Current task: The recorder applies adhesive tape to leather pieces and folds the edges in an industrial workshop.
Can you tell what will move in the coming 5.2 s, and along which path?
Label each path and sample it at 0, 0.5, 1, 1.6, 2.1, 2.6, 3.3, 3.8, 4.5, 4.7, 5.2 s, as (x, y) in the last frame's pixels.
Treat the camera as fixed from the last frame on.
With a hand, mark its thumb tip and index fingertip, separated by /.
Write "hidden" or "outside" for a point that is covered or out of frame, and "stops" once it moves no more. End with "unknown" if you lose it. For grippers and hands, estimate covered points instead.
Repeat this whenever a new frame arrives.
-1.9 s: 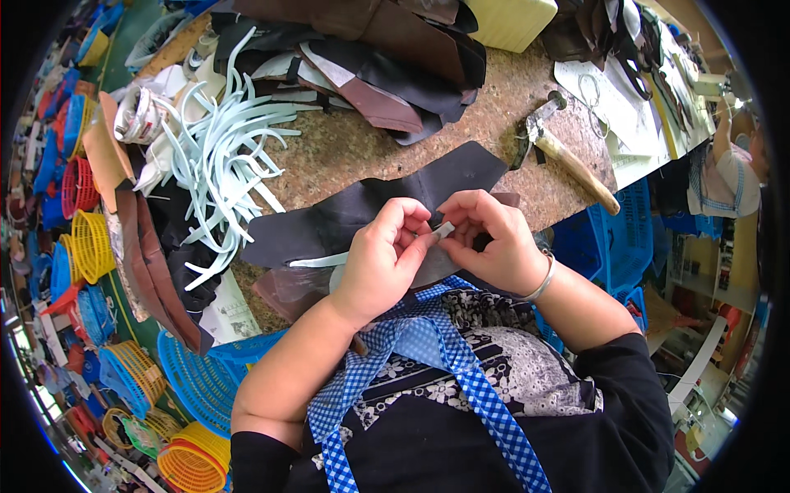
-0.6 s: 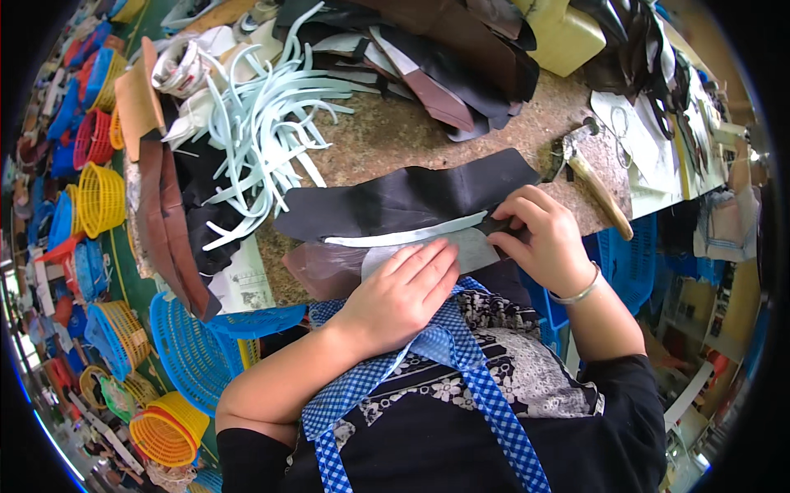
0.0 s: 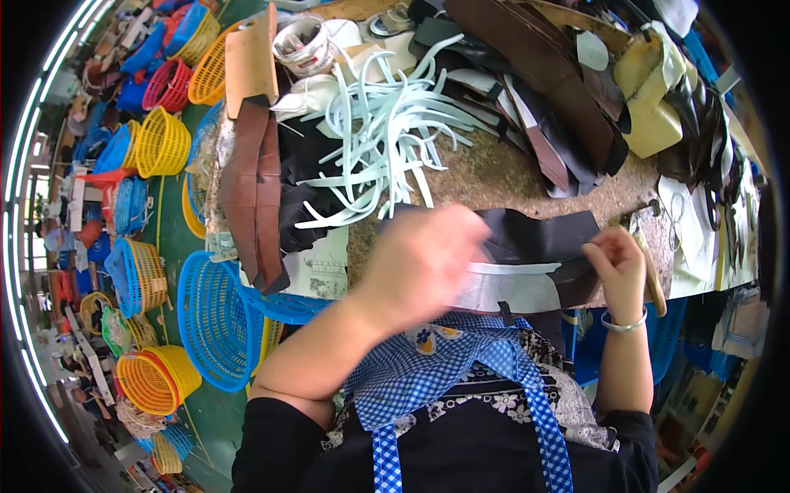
black and brown leather shoe upper: (509, 256) (470, 259) (489, 268) (489, 268) (489, 268) (489, 268) (489, 268) (489, 268) (489, 268) (478, 257) (486, 255)
short pale blue tape strip: (509, 269) (509, 269) (509, 269) (509, 269) (509, 269) (509, 269) (509, 269) (509, 269) (509, 269) (459, 269) (498, 256)
pale blue tape strip: hidden hidden hidden (420, 28) outside (572, 9) (590, 109) (562, 139) (392, 264) (457, 312) (484, 317)
bunch of pale blue tape strips: (383, 133) (393, 119) (375, 130) (386, 133) (396, 128) (317, 41) (351, 74) (358, 75) (364, 85) stops
left hand: (477, 257)/(475, 228) (395, 127)/(379, 120) (280, 103)/(286, 101) (342, 129)/(304, 94) (387, 114)/(363, 76) (292, 12)/(288, 14) (313, 23)/(320, 4) (302, 41)/(313, 19) (449, 297)/(447, 292) (461, 327)/(468, 311) (467, 324)/(472, 306)
right hand: (582, 249)/(593, 244) (495, 258)/(505, 239) (447, 144)/(460, 129) outside outside outside (606, 43)/(583, 31) (588, 133)/(573, 88) (492, 277)/(493, 258) (493, 283)/(490, 271) (537, 249)/(539, 242)

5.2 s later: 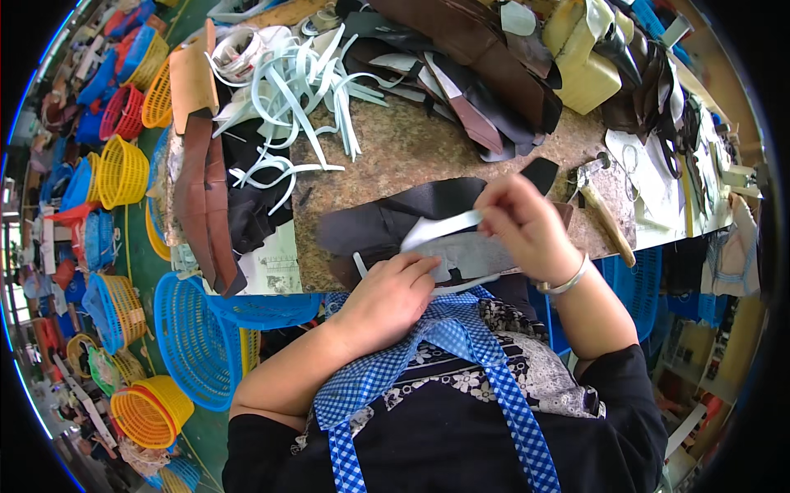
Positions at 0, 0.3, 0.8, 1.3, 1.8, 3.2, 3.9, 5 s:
black and brown leather shoe upper: (432, 228) (442, 227) (442, 227) (442, 227) (437, 225) (438, 227) (448, 220) (500, 250)
short pale blue tape strip: (442, 226) (622, 125) (596, 172) stops
pale blue tape strip: (442, 290) (433, 259) (469, 253) (443, 244) (413, 245) (427, 244) (427, 238) (364, 249)
left hand: (426, 299)/(428, 281) (418, 268)/(422, 261) (422, 265)/(423, 257) (414, 247)/(404, 246) (401, 251)/(374, 252) (454, 308)/(459, 269) (468, 275)/(476, 255) (478, 272)/(472, 267)
right hand: (479, 212)/(480, 205) (647, 149)/(645, 137) (489, 256)/(483, 242) (472, 242)/(475, 234) (448, 283)/(433, 263) (525, 220)/(537, 212) (512, 239)/(519, 229) (505, 270)/(522, 242)

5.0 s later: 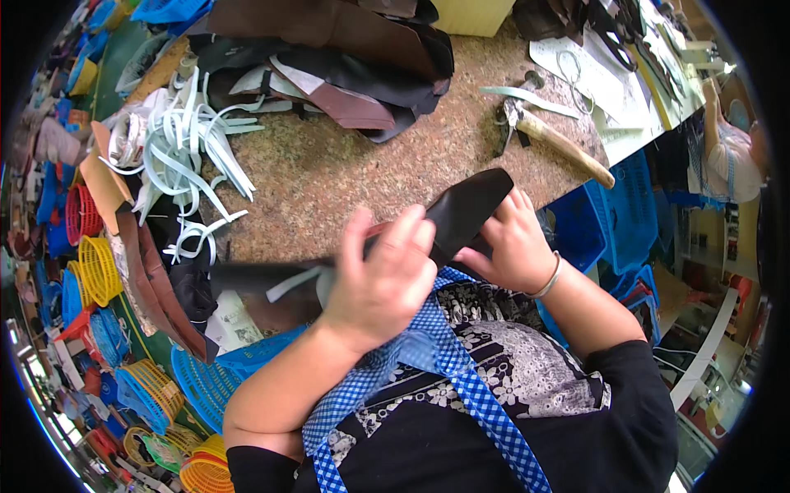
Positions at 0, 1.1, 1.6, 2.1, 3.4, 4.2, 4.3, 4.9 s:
black and brown leather shoe upper: (432, 237) (360, 267) (351, 271) (361, 266) (385, 251) (384, 248) (383, 246) (182, 247)
left hand: (419, 265)/(411, 262) (301, 273)/(317, 256) (293, 299)/(302, 279) (282, 298)/(283, 284) (369, 312)/(381, 275) (375, 298)/(377, 272) (375, 309)/(385, 282) (175, 283)/(146, 259)
right hand: (458, 244)/(468, 207) (390, 303)/(373, 255) (391, 304)/(374, 284) (364, 311)/(336, 295) (416, 291)/(389, 267) (410, 292)/(390, 274) (408, 288)/(390, 265) (317, 282)/(324, 255)

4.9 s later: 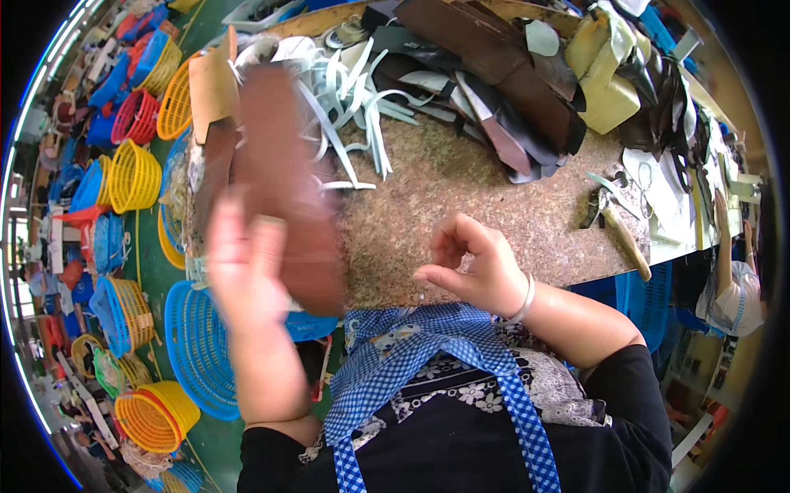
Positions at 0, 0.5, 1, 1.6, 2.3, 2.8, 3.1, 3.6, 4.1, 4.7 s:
black and brown leather shoe upper: (286, 191) (212, 221) stops
bunch of brown leather pieces: (494, 59) (467, 36) (459, 26) (450, 21) (525, 8) (534, 32) (539, 48) (547, 79) stops
stack of leather uppers with white patches: (481, 113) (481, 113) (481, 113) (469, 115) (459, 95) (498, 116) (501, 83) (444, 87) stops
black and brown leather shoe upper: hidden hidden hidden hidden hidden (563, 121) (607, 145) (496, 163) (443, 264) (455, 266)
pale blue tape strip: hidden hidden hidden hidden hidden hidden hidden hidden (319, 176) (458, 242)
left hand: (274, 221)/(245, 184) (296, 173)/(279, 147) (481, 245)/(495, 227) (426, 110)/(431, 82) (444, 115)/(439, 81) (491, 100)/(508, 76) (484, 65)/(490, 65) (365, 82)/(356, 80) (315, 175)/(308, 171) (412, 256)/(399, 249)
right hand: (421, 275)/(433, 254) (500, 47)/(499, 45) (496, 51)/(493, 41) (460, 68)/(471, 62) (581, 16)/(586, 2) (553, 94)/(536, 76) (625, 121)/(622, 107) (540, 212)/(555, 192) (467, 310)/(461, 281) (493, 217)/(480, 210)

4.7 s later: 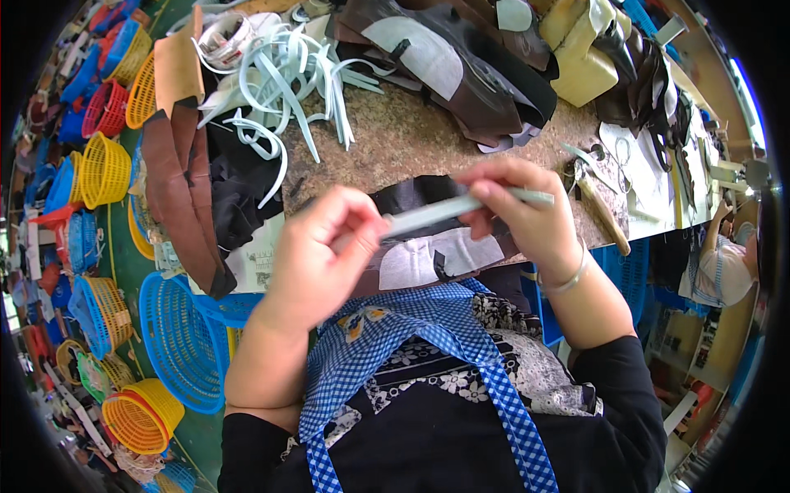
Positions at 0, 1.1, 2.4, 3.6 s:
pale blue tape strip: (432, 213) (387, 251) (415, 238) (433, 231)
left hand: (384, 226)/(371, 219) (353, 255)/(347, 257) (358, 248)/(357, 242) (416, 297)/(423, 277)
right hand: (469, 187)/(456, 180) (434, 272)/(416, 249) (441, 284)/(425, 257) (466, 258)/(467, 215)

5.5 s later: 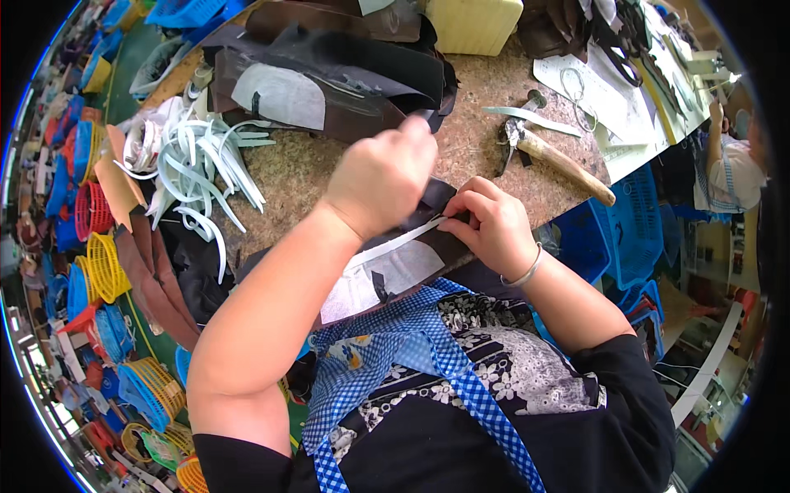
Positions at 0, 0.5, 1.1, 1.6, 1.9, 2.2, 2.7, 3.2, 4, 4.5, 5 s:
black and brown leather shoe upper: (377, 256) (380, 253) (357, 248) (380, 233) (363, 262) (363, 270) (367, 272) (355, 276) (363, 273) (364, 275) (344, 287)
pale blue tape strip: (385, 246) (388, 246) (366, 257) (402, 234) (307, 277) (313, 289) (304, 285) hidden hidden hidden hidden
left hand: (416, 177)/(423, 162) (431, 163)/(424, 146) (421, 273)/(432, 246) (384, 204)/(368, 181) (415, 260)/(403, 253) (437, 278)/(429, 262) (408, 303)/(404, 279) (314, 283)/(323, 268) (339, 269)/(341, 258) (329, 301)/(334, 290) (277, 305)/(288, 290)
right hand: (446, 228)/(454, 215) (445, 228)/(455, 216) (454, 210)/(463, 199) (466, 241)/(447, 205) (456, 249)/(448, 208) (471, 218)/(485, 205) (464, 280)/(446, 225) (393, 266)/(379, 257) (386, 253)/(377, 244) (388, 312)/(377, 296) (352, 309)/(340, 292)

